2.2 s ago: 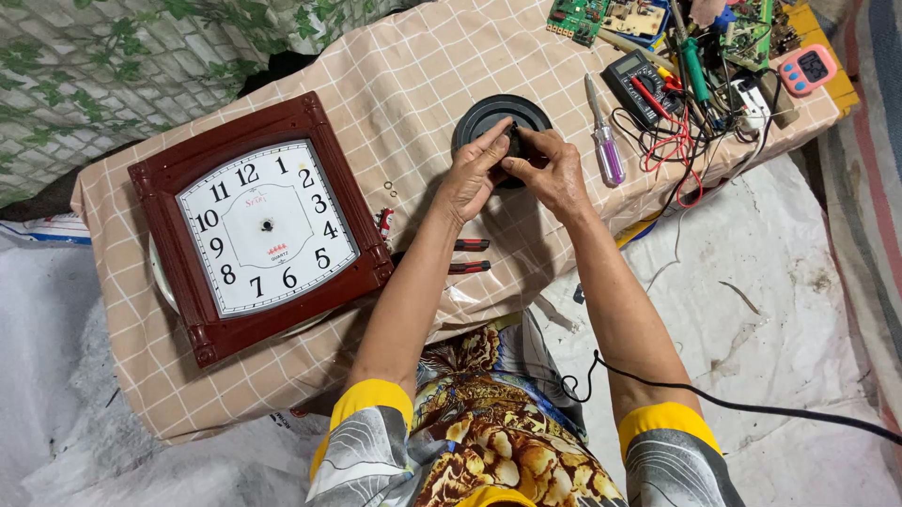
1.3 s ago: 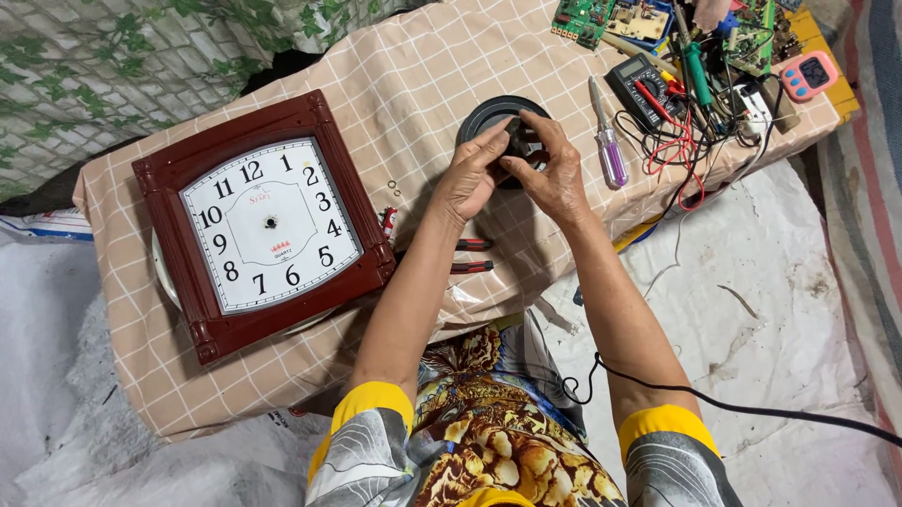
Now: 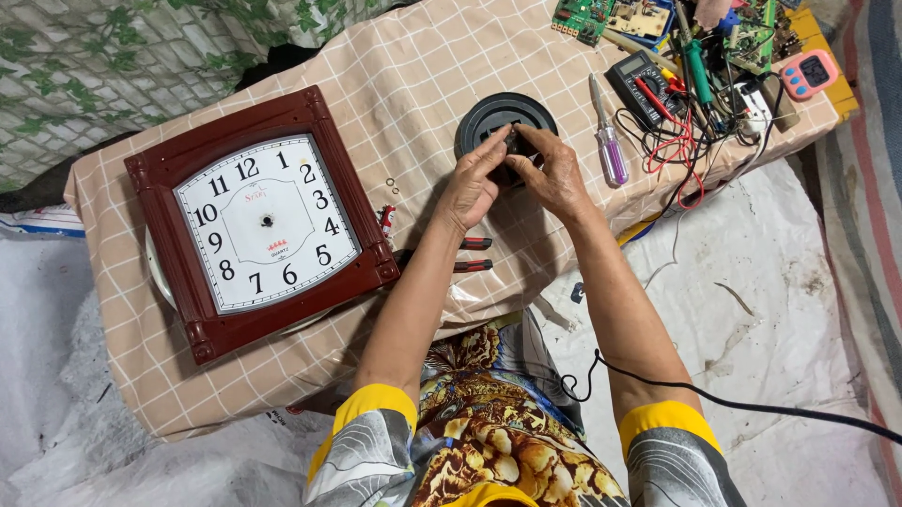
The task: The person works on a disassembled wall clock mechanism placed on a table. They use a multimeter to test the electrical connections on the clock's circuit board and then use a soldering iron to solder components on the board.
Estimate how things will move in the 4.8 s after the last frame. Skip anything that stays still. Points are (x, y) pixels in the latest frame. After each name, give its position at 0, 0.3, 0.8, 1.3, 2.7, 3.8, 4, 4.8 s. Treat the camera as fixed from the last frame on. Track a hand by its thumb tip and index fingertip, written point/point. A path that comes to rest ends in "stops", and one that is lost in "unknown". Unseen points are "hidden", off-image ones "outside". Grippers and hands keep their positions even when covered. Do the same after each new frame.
left hand: (500, 143)/(504, 126) (497, 120)/(510, 131) (502, 119)/(517, 137) (507, 136)/(512, 149) (507, 122)/(506, 140) (517, 125)/(522, 138) (513, 128)/(515, 141) (531, 127)/(525, 143)
right hand: (505, 156)/(515, 122) (502, 184)/(511, 119) (494, 173)/(509, 125) (489, 174)/(501, 134) (511, 157)/(506, 128) (523, 161)/(516, 143) (520, 158)/(514, 144) (524, 166)/(530, 140)

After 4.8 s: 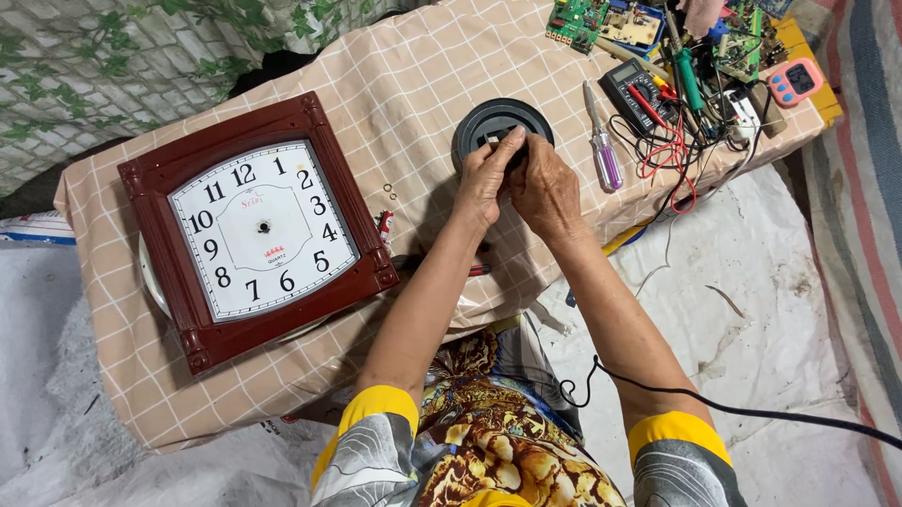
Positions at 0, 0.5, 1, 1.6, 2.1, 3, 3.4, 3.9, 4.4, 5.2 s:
black square clock movement housing: (513, 158) (507, 157) (498, 156) (499, 156) (484, 162) (480, 196) (459, 182) (456, 182) (485, 201) (471, 197)
clear plastic movement cover: hidden hidden hidden (514, 146) (555, 142) (531, 156) (559, 183) (553, 188) stops
left hand: (526, 131)/(520, 147) (510, 129)/(515, 134) (507, 139)/(507, 125) (505, 151)/(508, 139) (471, 152)/(485, 132) (497, 201)/(474, 165) (454, 176)/(452, 159) (441, 173)/(458, 152) (493, 214)/(487, 171) (461, 186)/(471, 176)
right hand: (519, 169)/(525, 143) (531, 158)/(521, 139) (510, 149)/(515, 135) (518, 131)/(516, 133) (560, 153)/(567, 138) (525, 171)/(538, 153) (551, 193)/(569, 181) (536, 202)/(565, 185) (509, 212)/(510, 199) (496, 206)/(496, 192)

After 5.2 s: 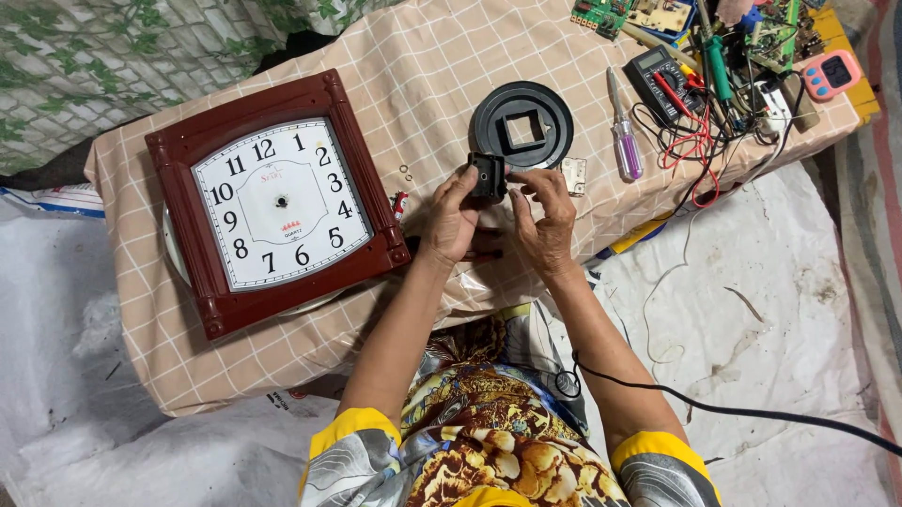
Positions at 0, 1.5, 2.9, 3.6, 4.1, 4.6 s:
black square clock movement housing: (486, 176) (521, 129) (515, 119) stops
left hand: (477, 167)/(488, 157) (522, 155)/(500, 110) (481, 183)/(483, 169) (474, 208)/(471, 201) (495, 192)/(490, 190) (499, 182)/(487, 173)
right hand: (512, 187)/(512, 173) (558, 142)/(563, 118) (500, 215)/(493, 196) (526, 199)/(521, 186) stops

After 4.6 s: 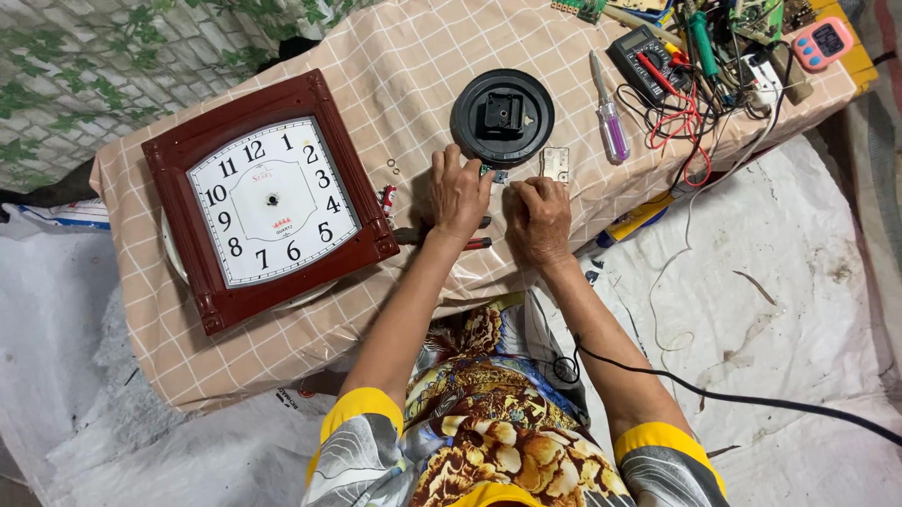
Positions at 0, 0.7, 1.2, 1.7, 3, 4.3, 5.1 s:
small circuit board with copper coil: (495, 175) (492, 174) (502, 165) (506, 147) (505, 103) stops
left hand: (490, 177)/(477, 169) (486, 166)/(480, 164) (498, 158)/(490, 147) (500, 142)/(501, 136) (494, 93)/(499, 90) (500, 136)/(486, 96) (563, 234)/(571, 220)
right hand: (514, 197)/(512, 184) (513, 199)/(511, 180) (503, 178)/(504, 161) (518, 156)/(511, 153) (528, 179)/(522, 169) (621, 164)/(618, 155) (655, 96)/(668, 94)

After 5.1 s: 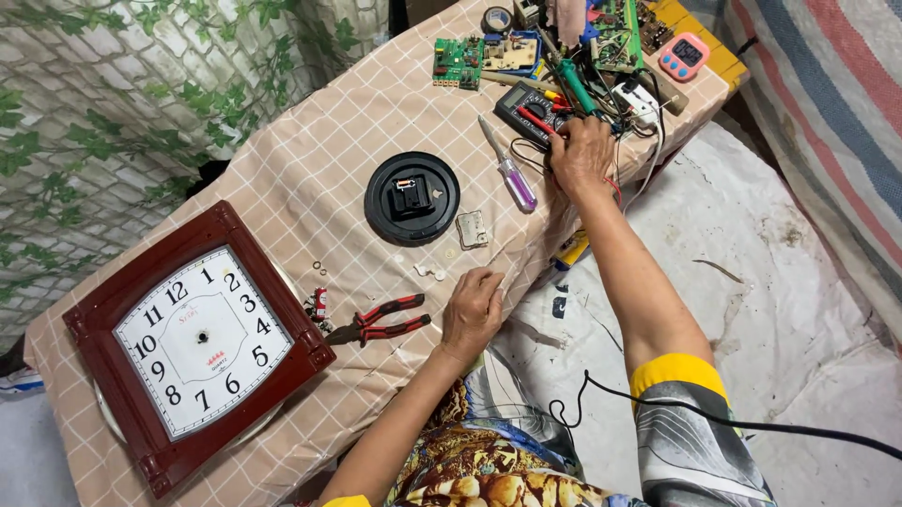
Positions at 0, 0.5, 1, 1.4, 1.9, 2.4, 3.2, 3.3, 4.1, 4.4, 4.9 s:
red multimeter probe: (537, 121) (607, 87) (593, 70) (582, 72) (579, 75) (575, 45) (450, 230) (446, 235) (673, 220) (589, 245) (464, 234)
black multimeter probe: hidden hidden hidden hidden hidden (557, 57) (438, 256) (431, 257) (338, 253) (359, 238) (404, 204)
left hand: (500, 291)/(503, 276) (501, 295)/(503, 280) (497, 293)/(501, 275) (499, 291)/(503, 275) (497, 290)/(501, 274) (496, 292)/(501, 275) (454, 261)/(450, 235) (447, 258)/(448, 240) (337, 252)/(332, 227) (361, 246)/(358, 225) (404, 214)/(402, 200)
right hand: (553, 138)/(564, 134) (612, 116)/(615, 103) (578, 117)/(578, 94) (579, 110)/(578, 102) (562, 101)/(577, 106) (570, 66)/(565, 77) (461, 263)/(465, 254) (457, 268)/(459, 258) (665, 243)/(683, 234) (607, 250)/(612, 243) (486, 240)/(478, 229)

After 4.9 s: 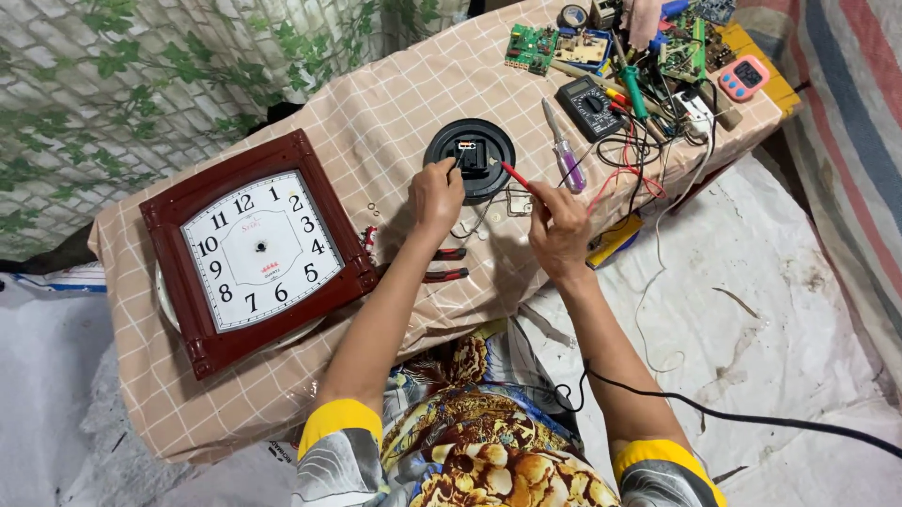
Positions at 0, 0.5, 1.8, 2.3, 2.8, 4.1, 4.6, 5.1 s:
red multimeter probe: (520, 179) (489, 158) (485, 155) stops
right hand: (533, 197)/(528, 184) (502, 174)/(495, 162) (499, 173)/(492, 164) stops

